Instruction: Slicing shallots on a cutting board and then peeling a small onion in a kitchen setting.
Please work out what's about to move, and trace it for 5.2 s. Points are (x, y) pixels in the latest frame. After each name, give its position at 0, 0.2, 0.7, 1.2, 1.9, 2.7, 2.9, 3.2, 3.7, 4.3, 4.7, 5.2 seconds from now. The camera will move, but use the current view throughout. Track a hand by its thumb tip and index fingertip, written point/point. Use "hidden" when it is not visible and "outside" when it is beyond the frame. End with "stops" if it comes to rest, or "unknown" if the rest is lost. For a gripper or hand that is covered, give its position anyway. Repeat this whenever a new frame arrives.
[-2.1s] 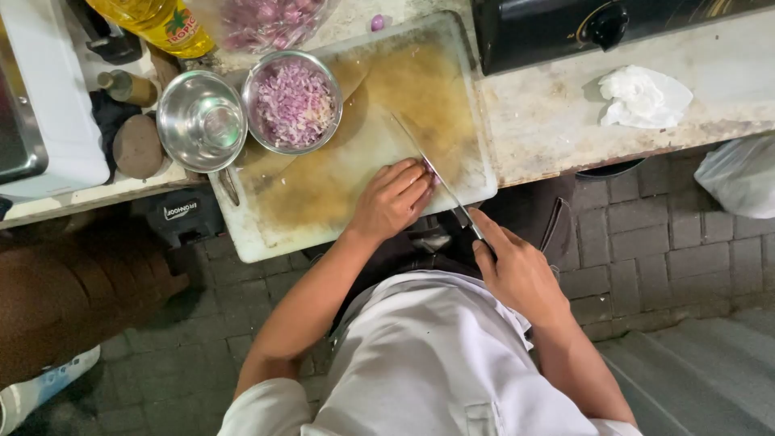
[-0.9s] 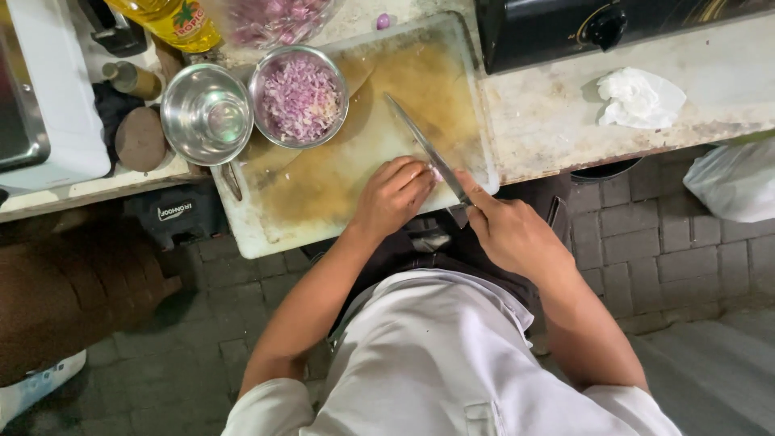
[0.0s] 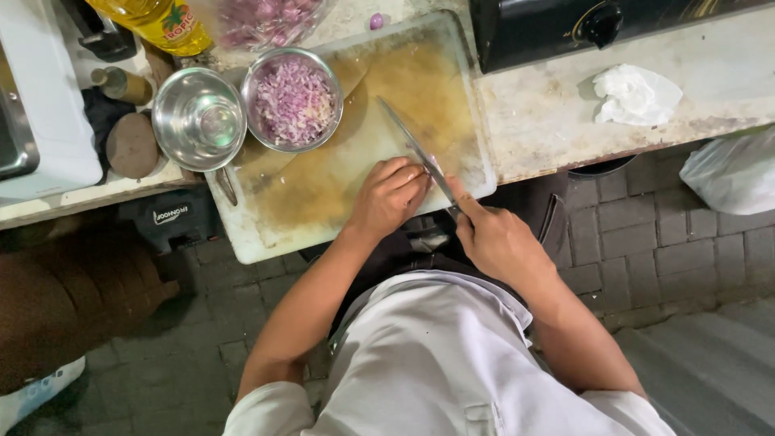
kitchen knife with black handle: (430, 167) (426, 158) (430, 164) (445, 145) (436, 159) (453, 160) (441, 166) (435, 165) (427, 160) (420, 156) (421, 150) (444, 185)
left hand: (429, 176)/(428, 181) (429, 176)/(428, 183) (431, 182)/(429, 183) (432, 178)/(431, 178) (432, 167)/(431, 167) (408, 145)/(405, 151) (422, 162)/(414, 172) (419, 161)/(412, 173) (419, 164)/(409, 180) (416, 168)/(407, 182) (416, 171)/(408, 187) (451, 195)/(467, 179)
right hand: (462, 219)/(449, 179) (460, 214)/(444, 172) (464, 220)/(449, 177) (482, 201)/(468, 158) (469, 211)/(455, 168) (491, 212)/(475, 168) (478, 215)/(461, 173) (469, 221)/(455, 174) (456, 216)/(442, 167) (445, 208)/(434, 162) (447, 203)/(440, 160) (472, 225)/(486, 206)

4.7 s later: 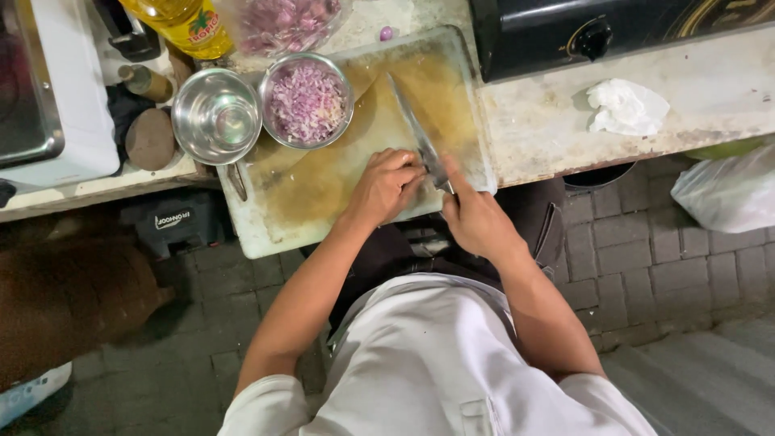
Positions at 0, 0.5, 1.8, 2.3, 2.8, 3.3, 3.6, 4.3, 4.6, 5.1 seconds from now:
kitchen knife with black handle: (427, 150) (449, 184) (443, 227) (389, 202) (353, 208) (344, 193) (344, 186) (492, 180) (511, 177) (451, 174)
peeled purple shallot: (386, 34) (386, 34) (386, 34) (386, 34) (386, 34) (386, 34) (386, 34) (406, 97) (415, 127) (431, 180)
left hand: (423, 170)/(414, 186) (455, 194)/(471, 177) (467, 155)/(439, 121) (339, 82)/(307, 51) (179, 83)/(229, 8) (172, 83)/(221, 7) (161, 81)/(218, 10) (392, 20)/(389, 23) (383, 28)/(389, 31) (440, 181)/(429, 171)
right hand: (451, 200)/(445, 161) (475, 224)/(489, 204) (442, 229)/(445, 224) (408, 258)/(411, 239) (386, 258)/(390, 247) (376, 248)/(376, 235) (379, 239)/(370, 223) (501, 241)/(505, 223) (516, 243)/(520, 227) (473, 226)/(470, 193)

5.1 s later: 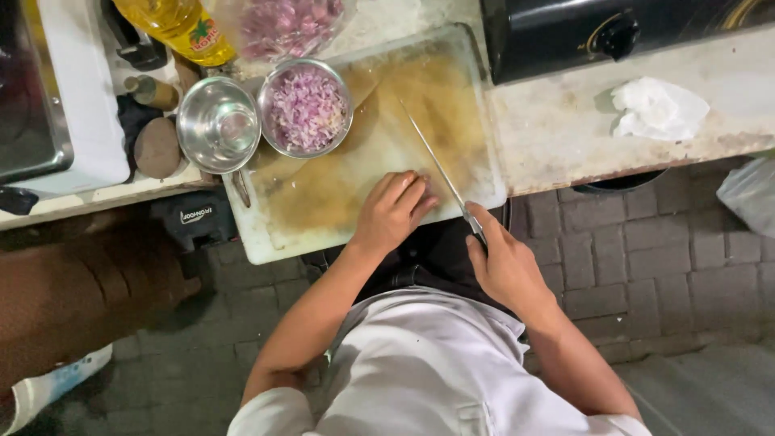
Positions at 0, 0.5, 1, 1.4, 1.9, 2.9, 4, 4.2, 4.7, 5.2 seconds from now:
kitchen knife with black handle: (451, 185) (444, 204) (435, 190) (430, 156) (445, 213) (442, 199) (435, 188) (429, 179) (428, 173) (420, 170)
peeled purple shallot: (427, 193) (433, 179) (432, 173) (434, 174) (435, 170) (430, 172) stops
left hand: (437, 194)/(426, 183) (427, 181)/(431, 185) (430, 179)/(432, 179) (432, 184)/(434, 184) (433, 178)/(430, 179) (429, 179)/(431, 183) stops
right hand: (473, 240)/(470, 205) (478, 268)/(466, 231) (468, 254)/(452, 210) (463, 226)/(449, 183) (481, 288)/(470, 240) (481, 266)/(464, 220) (474, 253)/(457, 207) (465, 245)/(449, 200) (461, 231)/(446, 189) (453, 231)/(439, 188)

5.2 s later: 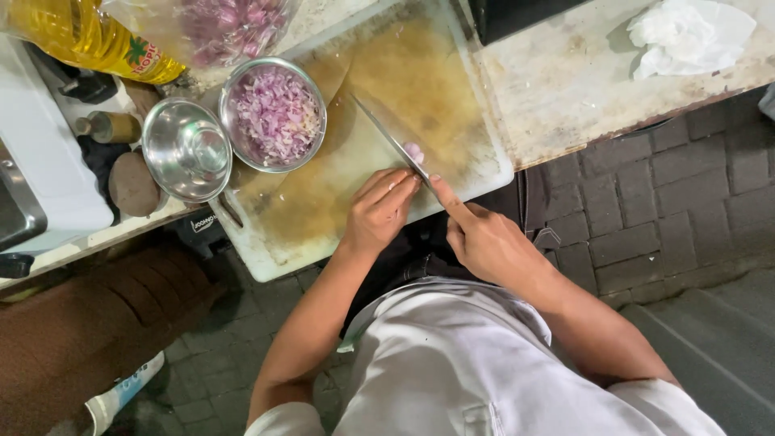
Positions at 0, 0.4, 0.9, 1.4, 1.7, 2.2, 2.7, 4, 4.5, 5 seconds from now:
kitchen knife with black handle: (411, 161) (418, 156) (415, 170) (396, 149) (413, 133) (434, 146) (432, 140) (445, 184) (447, 186) (454, 161)
peeled purple shallot: (418, 172) (417, 176) (417, 169) (413, 162) (415, 174) (409, 164) (407, 159) hidden (427, 165) (413, 163)
left hand: (415, 177)/(417, 180) (412, 180)/(417, 183) (408, 175)/(413, 182) (411, 183)/(416, 190) (411, 183)/(413, 181) (417, 186)/(424, 178) (420, 188)/(418, 180) (428, 170)/(429, 170) (441, 182)/(436, 178) (424, 190)/(420, 189)
right hand: (457, 222)/(434, 178) (463, 219)/(442, 172) (459, 225)/(434, 179) (440, 212)/(419, 162) (460, 208)/(438, 159) (475, 202)/(470, 162) (478, 205)/(478, 173) (477, 233)/(473, 211) (478, 231)/(472, 210) (487, 224)/(489, 197)

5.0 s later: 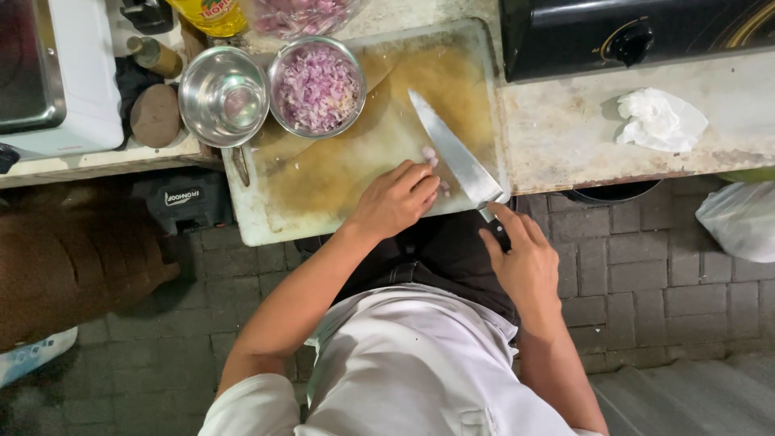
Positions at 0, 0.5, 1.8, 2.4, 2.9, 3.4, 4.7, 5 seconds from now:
kitchen knife with black handle: (466, 168) (470, 184) (472, 209) (467, 215) (468, 214) (456, 191) (452, 180) (448, 172)
peeled purple shallot: (431, 161) (431, 163) (438, 180) (445, 185) (445, 185) (450, 180) (451, 174) (451, 171)
left hand: (436, 186)/(432, 186) (436, 167)/(437, 152) (444, 183)/(443, 176) (444, 194)/(447, 190) (445, 194)/(445, 191) (450, 183)/(447, 190) (449, 179)/(451, 184) (448, 173)/(450, 179)
right hand: (482, 232)/(491, 205) (495, 253)/(499, 229) (503, 269)/(498, 245) (493, 274)/(489, 248) (494, 272)/(488, 245) (488, 261)/(474, 225) (484, 250)/(472, 210) (481, 242)/(466, 201)

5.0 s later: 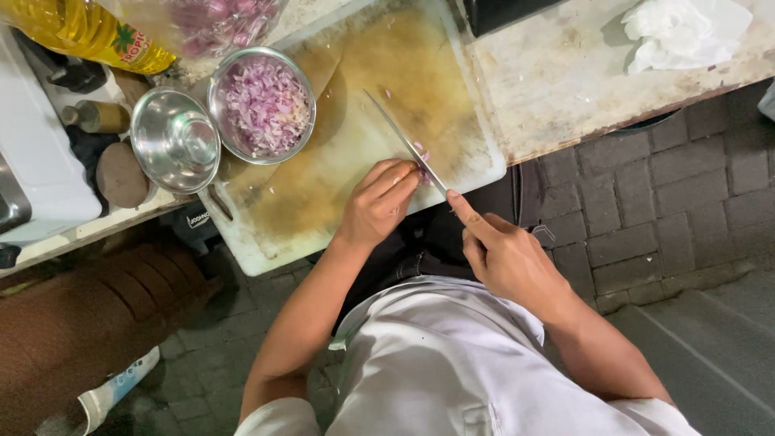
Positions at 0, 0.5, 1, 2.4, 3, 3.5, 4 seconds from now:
kitchen knife with black handle: (424, 165) (404, 140) (413, 164) (405, 164) (395, 144) (399, 153) (397, 154)
peeled purple shallot: (423, 168) (420, 157) (417, 182) (415, 179) (408, 186) (412, 166) (406, 186)
left hand: (419, 172)/(424, 177) (417, 179)/(424, 183) (409, 179)/(414, 179) (403, 180)/(408, 181) (399, 179)/(403, 182) (396, 176)/(401, 184) (400, 183)/(402, 187)
right hand: (476, 233)/(450, 194) (448, 200)/(427, 161) (463, 215)/(436, 172) (452, 226)/(428, 180) (438, 198)/(415, 152) (439, 223)/(421, 175) (441, 215)/(421, 166)

